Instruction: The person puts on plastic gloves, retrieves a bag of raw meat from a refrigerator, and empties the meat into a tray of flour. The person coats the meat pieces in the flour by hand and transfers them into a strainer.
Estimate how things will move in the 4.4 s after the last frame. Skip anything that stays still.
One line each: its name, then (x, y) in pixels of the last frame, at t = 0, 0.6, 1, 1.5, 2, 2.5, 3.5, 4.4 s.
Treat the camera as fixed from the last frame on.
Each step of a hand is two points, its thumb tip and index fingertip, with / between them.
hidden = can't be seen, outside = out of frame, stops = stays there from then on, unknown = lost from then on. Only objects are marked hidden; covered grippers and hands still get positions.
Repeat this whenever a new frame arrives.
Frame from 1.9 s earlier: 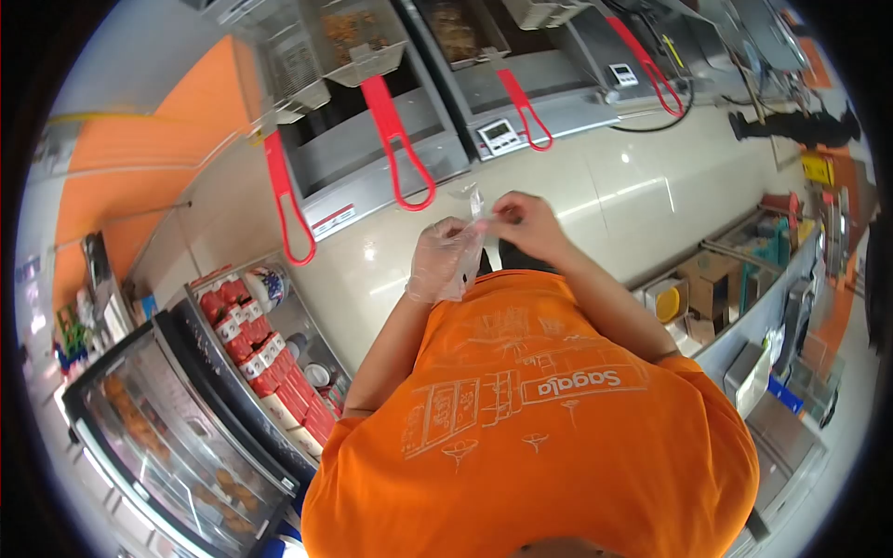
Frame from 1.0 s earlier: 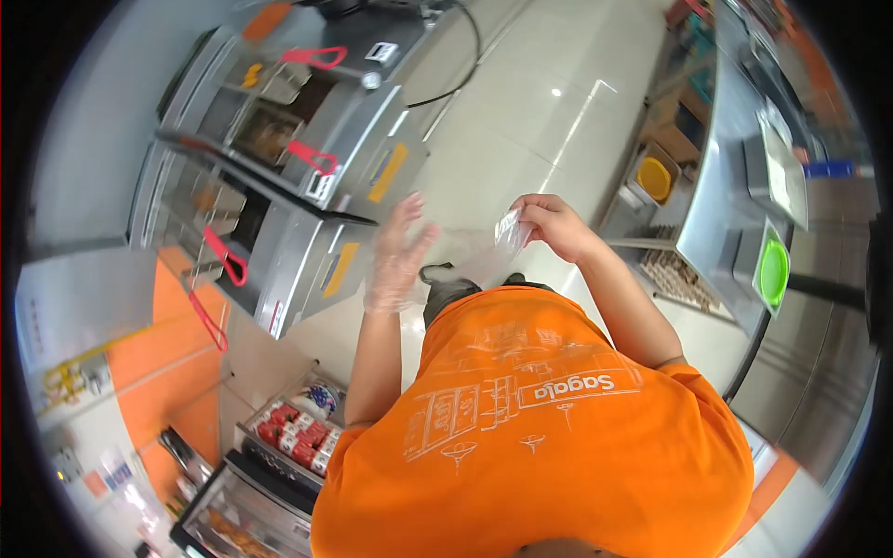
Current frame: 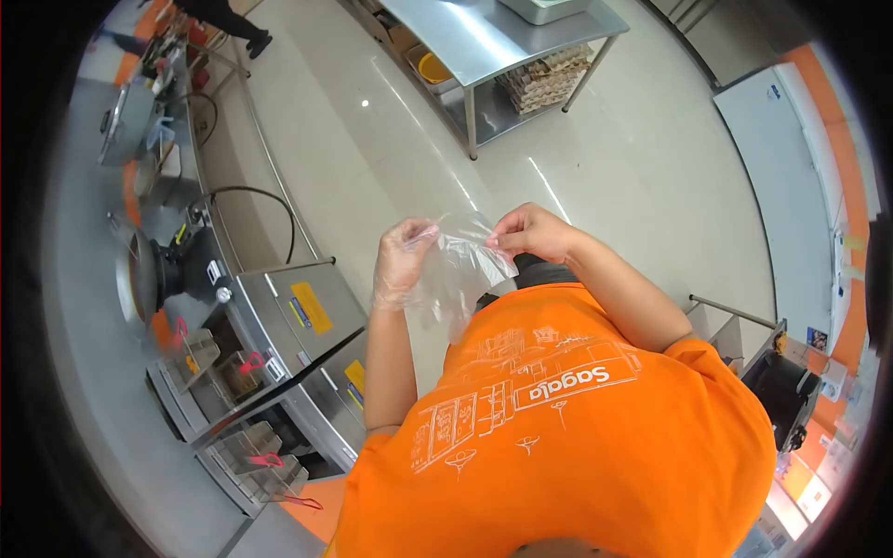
left hand: (431, 228)/(429, 230) (700, 147)/(696, 147) (744, 92)/(740, 80) (732, 18)/(730, 17) outside outside outside outside
right hand: (492, 243)/(492, 247) (708, 156)/(709, 163) (745, 110)/(748, 114) (741, 32)/(745, 32) outside outside unknown

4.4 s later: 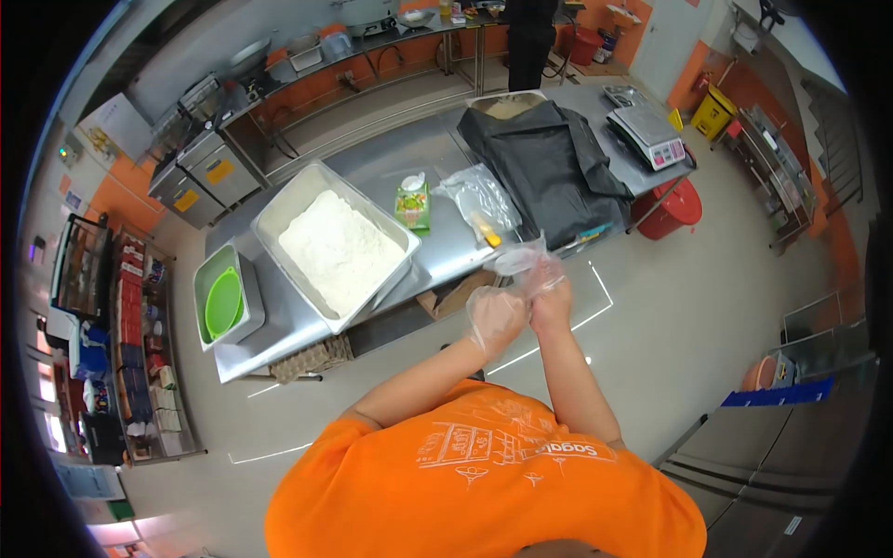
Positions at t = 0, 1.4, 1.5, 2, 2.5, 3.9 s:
left hand: (524, 303)/(514, 309) (390, 198)/(388, 206) (402, 196)/(401, 204) (428, 223)/(425, 226) (490, 288)/(490, 296) outside
right hand: (538, 260)/(531, 247) (354, 136)/(343, 142) (355, 142)/(345, 142) (382, 147)/(359, 176) (426, 292)/(374, 262) outside

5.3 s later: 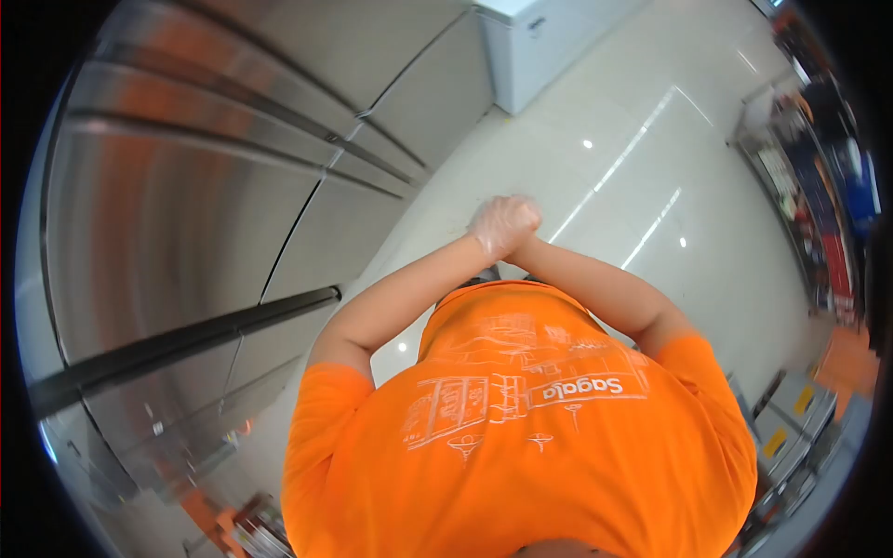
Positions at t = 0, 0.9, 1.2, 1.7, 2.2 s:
left hand: (521, 222)/(523, 220) (425, 88)/(408, 74) (410, 60)/(398, 48) (504, 77)/(501, 69) (470, 71)/(458, 69)
right hand: (472, 235)/(465, 199) (397, 32)/(402, 17) (382, 30)/outside (423, 31)/(421, 18) outside

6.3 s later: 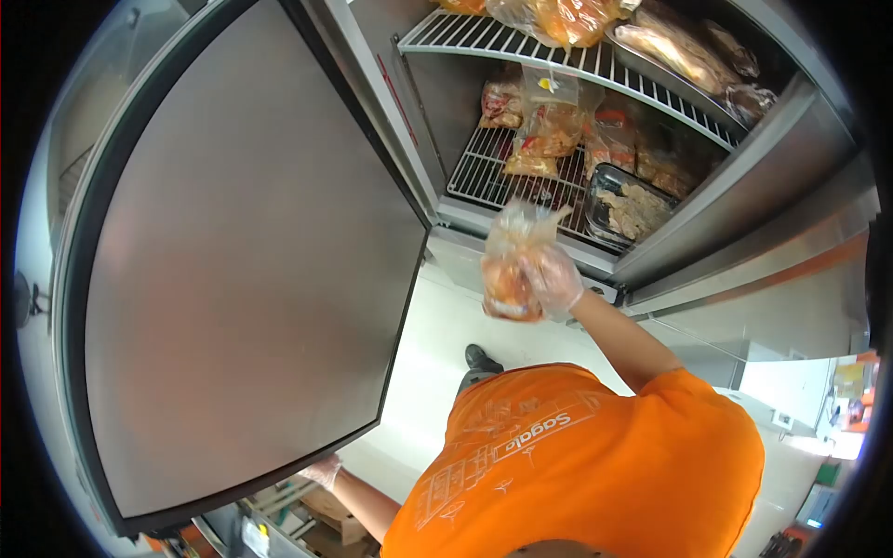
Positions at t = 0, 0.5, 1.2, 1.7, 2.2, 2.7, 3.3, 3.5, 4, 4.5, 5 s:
stainless steel refrigerator door: (251, 272) hidden outside hidden hidden hidden hidden hidden hidden hidden hidden
clear plastic bag of raw meat: (513, 268) (598, 424) outside outside outside outside outside outside outside outside outside
left hand: (289, 461)/(291, 434) (557, 458)/(565, 410) outside outside outside outside outside outside outside outside outside
right hand: (524, 267)/(517, 257) (598, 415)/(574, 413) outside outside outside outside outside outside outside outside outside

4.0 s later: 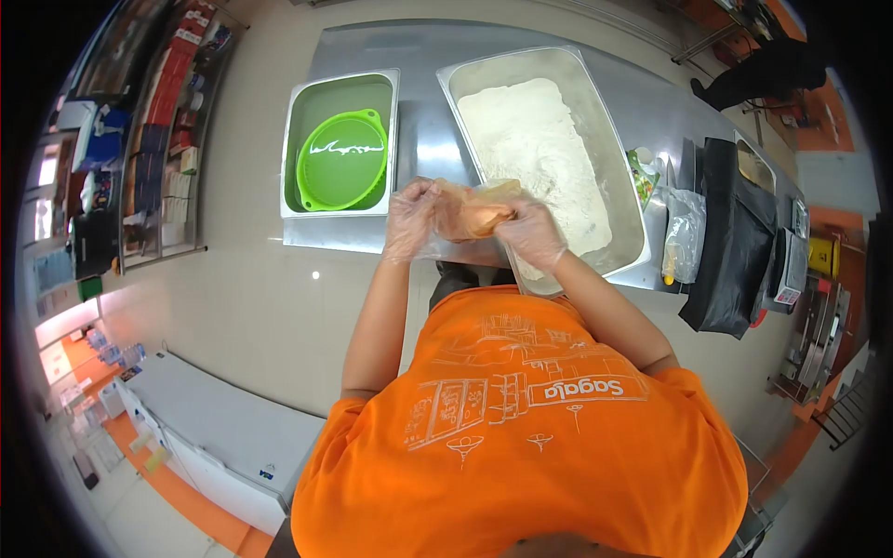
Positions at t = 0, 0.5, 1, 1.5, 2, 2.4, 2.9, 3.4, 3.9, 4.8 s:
small red raw meat piece: (484, 219) (647, 343) (548, 209) (523, 200) stops
orange-red raw meat piece: hidden hidden hidden hidden hidden hidden hidden hidden (520, 193) (528, 167)
left hand: (436, 190)/(441, 192) (420, 187)/(421, 190) (435, 176)/(438, 179) (436, 176)/(441, 178) (433, 173)/(435, 173) (450, 172)/(448, 170) (447, 185)/(446, 184) (447, 198)/(444, 197) (433, 188)/(432, 189) (446, 192)/(448, 191)
right hand: (500, 222)/(486, 202) (679, 289)/(678, 276) (563, 216)/(560, 204) (457, 212)/(460, 207) (490, 198)/(497, 197) (494, 173)/(488, 168) (462, 212)/(475, 211) (453, 219)/(462, 225) (529, 194)/(522, 189) (449, 215)/(443, 211)

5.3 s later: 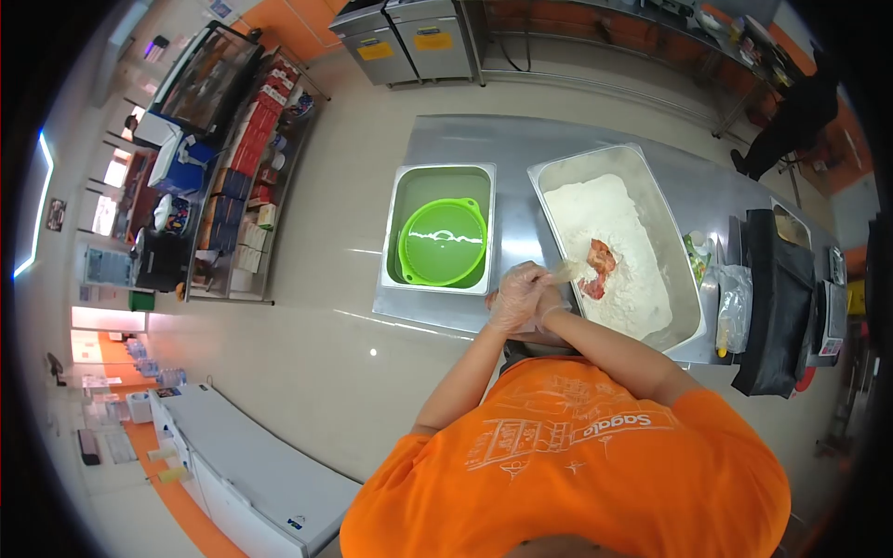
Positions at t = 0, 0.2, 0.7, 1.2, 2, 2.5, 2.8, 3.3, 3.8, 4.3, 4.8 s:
pinkish-red raw meat piece: hidden hidden hidden hidden hidden hidden hidden hidden (614, 274) (606, 252) (606, 252)
left hand: (548, 277)/(547, 277) (546, 274)/(546, 273) (548, 263)/(549, 264) (547, 255)/(549, 256) (550, 266)/(549, 267) (547, 273)/(546, 273) (539, 273)/(539, 274) (540, 262)/(539, 262) (538, 254)/(539, 254) (548, 258)/(549, 258) (551, 270)/(550, 270)
right hand: (521, 296)/(520, 282) (520, 301)/(515, 282) (558, 293)/(558, 296) (622, 271)/(618, 271) (553, 287)/(547, 287) (539, 280)/(545, 278) (535, 277)/(543, 280) (550, 294)/(553, 289) (626, 261)/(624, 260) (597, 281)/(594, 279) (542, 297)/(539, 292)

